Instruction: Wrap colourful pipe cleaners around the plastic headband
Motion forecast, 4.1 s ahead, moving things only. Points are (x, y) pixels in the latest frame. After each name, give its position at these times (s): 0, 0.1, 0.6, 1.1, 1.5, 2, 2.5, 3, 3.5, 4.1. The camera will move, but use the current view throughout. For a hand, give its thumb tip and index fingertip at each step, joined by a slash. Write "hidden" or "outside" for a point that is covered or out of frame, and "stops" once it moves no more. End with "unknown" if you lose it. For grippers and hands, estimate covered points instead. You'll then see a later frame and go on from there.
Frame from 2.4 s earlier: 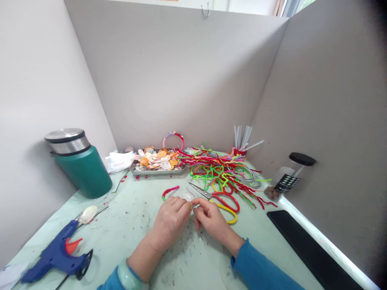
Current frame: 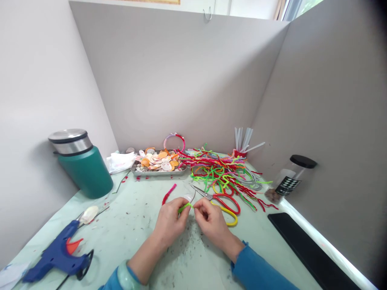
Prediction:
right hand: (196, 210)/(195, 213) (195, 211)/(194, 213) (192, 210)/(192, 210) (193, 209)/(188, 211) (194, 206)/(190, 211) (195, 203)/(190, 206) (199, 203)/(195, 199) (196, 207)/(194, 208) (193, 209)/(191, 213) (194, 202)/(195, 207)

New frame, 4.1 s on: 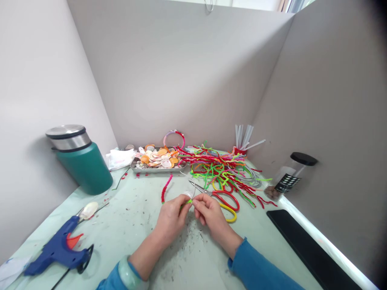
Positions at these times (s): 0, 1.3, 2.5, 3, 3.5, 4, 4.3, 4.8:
left hand: (189, 203)/(192, 204) (188, 206)/(188, 211) (190, 207)/(189, 210) (188, 205)/(188, 210) (188, 206)/(187, 211) (190, 206)/(190, 211) (191, 205)/(189, 207) (191, 205)/(191, 204)

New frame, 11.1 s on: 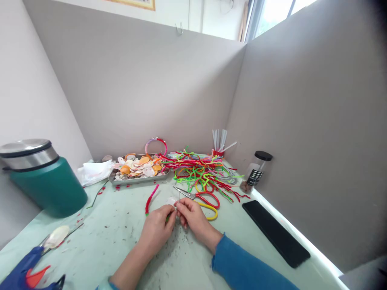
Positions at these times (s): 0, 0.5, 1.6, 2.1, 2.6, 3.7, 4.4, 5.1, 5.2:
headband partly wrapped in pink, red and green pipe cleaners: (163, 212) (160, 213) (159, 212) (156, 215) (154, 215) (155, 217) stops
long green pipe cleaner: hidden hidden hidden hidden hidden hidden (221, 185) (184, 191) (181, 195)
left hand: (175, 211)/(176, 219) (173, 211)/(174, 218) (171, 208)/(172, 212) (170, 209)/(170, 214) (170, 210)/(169, 216) (171, 211)/(170, 217) (171, 212)/(170, 218) (172, 213)/(181, 207) (173, 213)/(180, 206)
right hand: (177, 204)/(178, 209) (175, 205)/(175, 213) (177, 206)/(172, 202) (198, 195)/(193, 192) (210, 192)/(205, 192) (223, 196)/(221, 190) (231, 188)/(228, 188) (189, 198)/(181, 192) (189, 195)/(179, 187)

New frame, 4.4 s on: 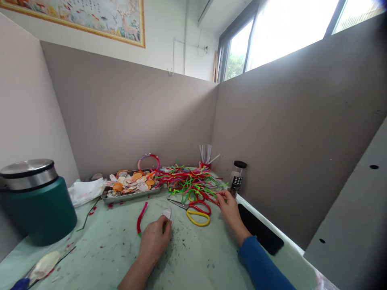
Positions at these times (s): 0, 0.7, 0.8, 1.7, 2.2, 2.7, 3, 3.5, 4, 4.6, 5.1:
headband partly wrapped in pink, red and green pipe cleaners: (153, 230) (153, 230) (152, 230) (154, 231) (154, 231) (161, 232) stops
long green pipe cleaner: (210, 192) (180, 200) (177, 204) (180, 213) (199, 223) (186, 236) (183, 234) (182, 243) (185, 242) (194, 238) (195, 244)
left hand: (168, 222)/(167, 228) (170, 222)/(177, 215) (171, 221)/(177, 215) (177, 229)/(184, 221) (172, 225)/(178, 215) (165, 208)/(164, 215) (163, 207)/(163, 213) (168, 210)/(167, 214) (167, 210)/(166, 216) (168, 210)/(165, 216) (168, 210)/(168, 215)
right hand: (219, 194)/(216, 195) (185, 206)/(177, 201) (184, 204)/(174, 198) (184, 191)/(183, 198) (183, 206)/(182, 206) (168, 223)/(172, 225) (169, 226)/(173, 230) (167, 223)/(167, 233) (168, 219)/(168, 230) (172, 223)/(174, 231) (169, 218)/(170, 228)

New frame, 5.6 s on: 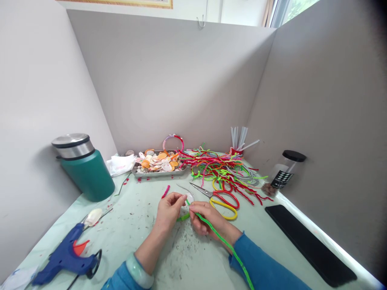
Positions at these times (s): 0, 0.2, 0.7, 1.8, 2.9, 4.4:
long green pipe cleaner: (220, 236) (220, 235) (221, 235) (208, 228) (197, 217) (188, 203)

